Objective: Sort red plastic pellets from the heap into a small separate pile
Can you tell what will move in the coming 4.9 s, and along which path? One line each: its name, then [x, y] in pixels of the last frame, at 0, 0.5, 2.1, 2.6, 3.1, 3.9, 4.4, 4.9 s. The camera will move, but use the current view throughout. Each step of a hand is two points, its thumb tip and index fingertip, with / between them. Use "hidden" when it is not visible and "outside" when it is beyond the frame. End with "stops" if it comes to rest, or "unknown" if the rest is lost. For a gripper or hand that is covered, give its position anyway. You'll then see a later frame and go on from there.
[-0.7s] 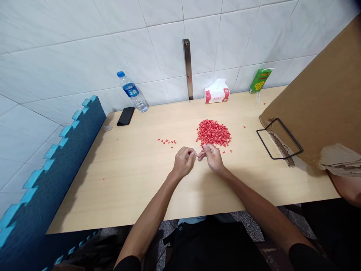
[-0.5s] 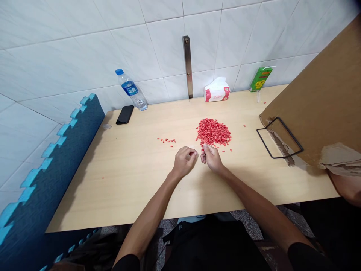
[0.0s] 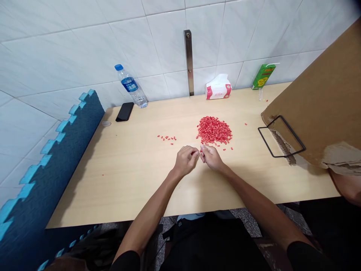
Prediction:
small red plastic pellet: [201, 151] [201, 153] [201, 153] [186, 148] [172, 144] stops
left hand: [198, 153]/[199, 155] [200, 153]/[201, 154] [200, 153]/[200, 152] [169, 139]/[168, 136] [197, 153]/[197, 152] [199, 154]/[198, 152] [195, 151]/[196, 152] [193, 150]/[196, 145]
right hand: [201, 145]/[203, 157] [201, 145]/[203, 157] [201, 146]/[203, 158] [203, 148]/[203, 145] [203, 147]/[203, 147] [203, 148]/[203, 148] [205, 144]/[204, 145] [203, 145]/[202, 144]

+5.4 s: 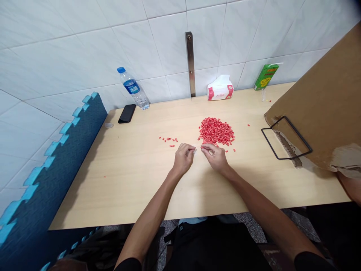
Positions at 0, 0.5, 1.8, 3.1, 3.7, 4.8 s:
small red plastic pellet: [201, 148] [201, 149] [200, 151] [203, 155] stops
left hand: [193, 150]/[196, 150] [194, 150]/[197, 146] [198, 154]/[199, 148] [204, 158]/[201, 151] [203, 156]/[203, 155] [203, 157]/[203, 157]
right hand: [203, 149]/[200, 147] [202, 150]/[203, 149] [200, 150]/[204, 160] stops

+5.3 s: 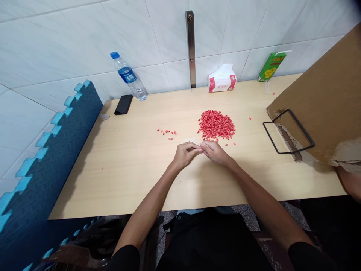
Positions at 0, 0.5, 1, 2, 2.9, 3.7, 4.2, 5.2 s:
small red plastic pellet: [201, 149] [196, 144] hidden hidden hidden hidden hidden hidden
small red plastic pellet: hidden hidden hidden hidden [209, 136] [205, 138] [205, 140] [198, 144]
left hand: [202, 150]/[202, 150] [194, 143]/[195, 143] [176, 136]/[177, 134] [174, 126]/[166, 119] unknown
right hand: [201, 144]/[205, 153] [205, 139]/[204, 146] [208, 140]/[209, 138] [207, 139]/[207, 140] [211, 136]/[210, 134] [207, 140]/[206, 137] [206, 141]/[204, 139] [199, 146]/[198, 144]

